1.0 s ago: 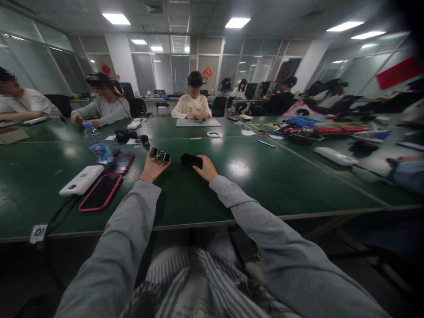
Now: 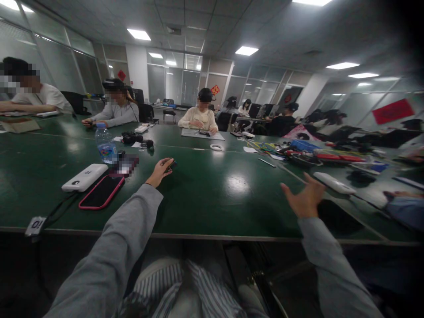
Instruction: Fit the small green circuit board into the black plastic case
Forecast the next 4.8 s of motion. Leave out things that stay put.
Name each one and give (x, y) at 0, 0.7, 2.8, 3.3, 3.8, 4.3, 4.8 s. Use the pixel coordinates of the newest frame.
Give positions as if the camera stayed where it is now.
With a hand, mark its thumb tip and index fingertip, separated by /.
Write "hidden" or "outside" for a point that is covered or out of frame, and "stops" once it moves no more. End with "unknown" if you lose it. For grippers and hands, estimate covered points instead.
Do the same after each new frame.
small green circuit board: (171, 165) (180, 170) (334, 199) (323, 199) (244, 184) (175, 170) (179, 166)
black plastic case: (338, 216) (338, 216) (338, 216) (315, 208) (227, 186) (175, 173) (180, 169)
left hand: (172, 160)/(169, 159) (180, 166)/(178, 160) (173, 161)/(177, 165) (175, 162)/(178, 166) (173, 162)/(177, 165) (171, 162)/(171, 161) (174, 165)/(173, 163)
right hand: (279, 184)/(302, 173) (180, 177)/(181, 167) (323, 202)/(336, 193) (313, 198)/(320, 192) unknown

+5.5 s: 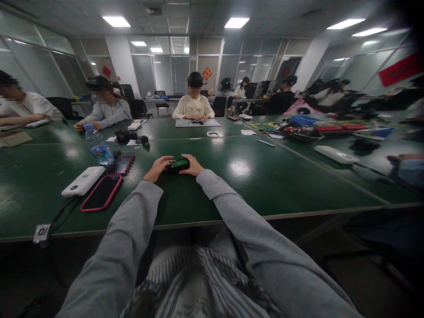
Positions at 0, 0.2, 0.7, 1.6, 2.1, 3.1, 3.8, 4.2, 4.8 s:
black plastic case: (178, 165) (178, 165) (179, 163) (179, 163) (179, 162) (178, 164) (177, 164) (193, 147) (191, 158)
left hand: (171, 163)/(173, 158) (171, 161)/(173, 157) (173, 162)/(171, 156) (174, 168)/(172, 156) (172, 163)/(170, 157) (171, 159)/(170, 157) (164, 156)/(167, 158) (167, 156)/(167, 157) (170, 160)/(166, 157)
right hand: (180, 173)/(182, 155) (180, 172)/(182, 159) (183, 169)/(182, 158) (185, 167)/(186, 158) (188, 168)/(184, 159) (180, 171)/(183, 159) (178, 171)/(180, 158) (192, 151)/(199, 143) (191, 160)/(194, 155)

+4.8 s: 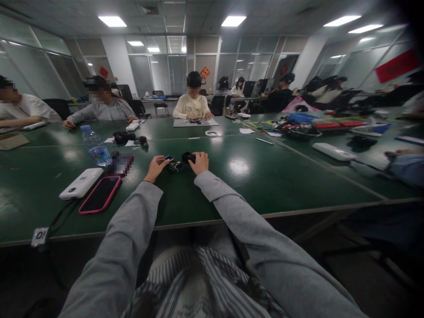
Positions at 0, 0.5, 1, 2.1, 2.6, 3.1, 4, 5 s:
left hand: (169, 161)/(164, 158) (171, 162)/(169, 158) (173, 164)/(172, 159) stops
right hand: (190, 160)/(193, 154) (185, 159)/(183, 157) (183, 164)/(180, 166) (184, 161)/(180, 157) (182, 163)/(179, 161) (183, 162)/(181, 158) stops

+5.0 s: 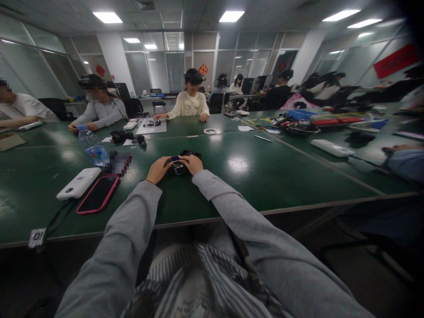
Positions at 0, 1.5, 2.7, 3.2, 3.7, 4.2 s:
small green circuit board: (178, 164) (170, 161) (179, 164) (175, 161) stops
right hand: (180, 160)/(180, 157) (192, 158)/(197, 150) (192, 156)/(195, 148) (201, 149)/(201, 153) (185, 158)/(189, 153) (183, 156)/(186, 149)

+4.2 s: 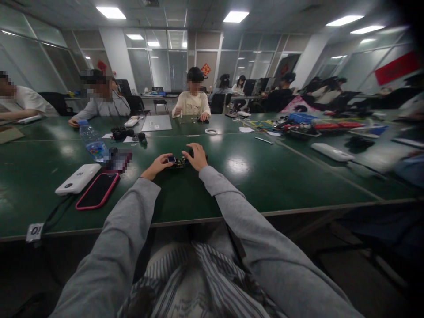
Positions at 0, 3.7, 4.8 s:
black plastic case: (191, 155) (282, 167) (165, 161)
left hand: (173, 164)/(172, 154) (167, 157)/(169, 155) (162, 155)/(156, 149)
right hand: (184, 154)/(187, 147) (276, 169)/(288, 161) (165, 167)/(169, 155)

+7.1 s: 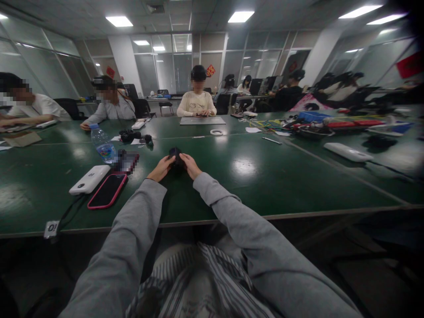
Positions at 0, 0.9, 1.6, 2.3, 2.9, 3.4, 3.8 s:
small green circuit board: hidden (169, 158) (184, 155) (184, 161) (184, 157) stops
black plastic case: (175, 159) (169, 161) (184, 155) (182, 161) stops
left hand: (175, 157)/(176, 155) (160, 151)/(174, 152) (182, 153)/(184, 154) (182, 156)/(180, 155) (182, 157)/(179, 154) (183, 158)/(179, 153) (180, 156)/(178, 153)
right hand: (180, 154)/(180, 154) (172, 158)/(171, 163) (188, 153)/(189, 156) (188, 156)/(188, 156) (186, 160)/(187, 156) stops

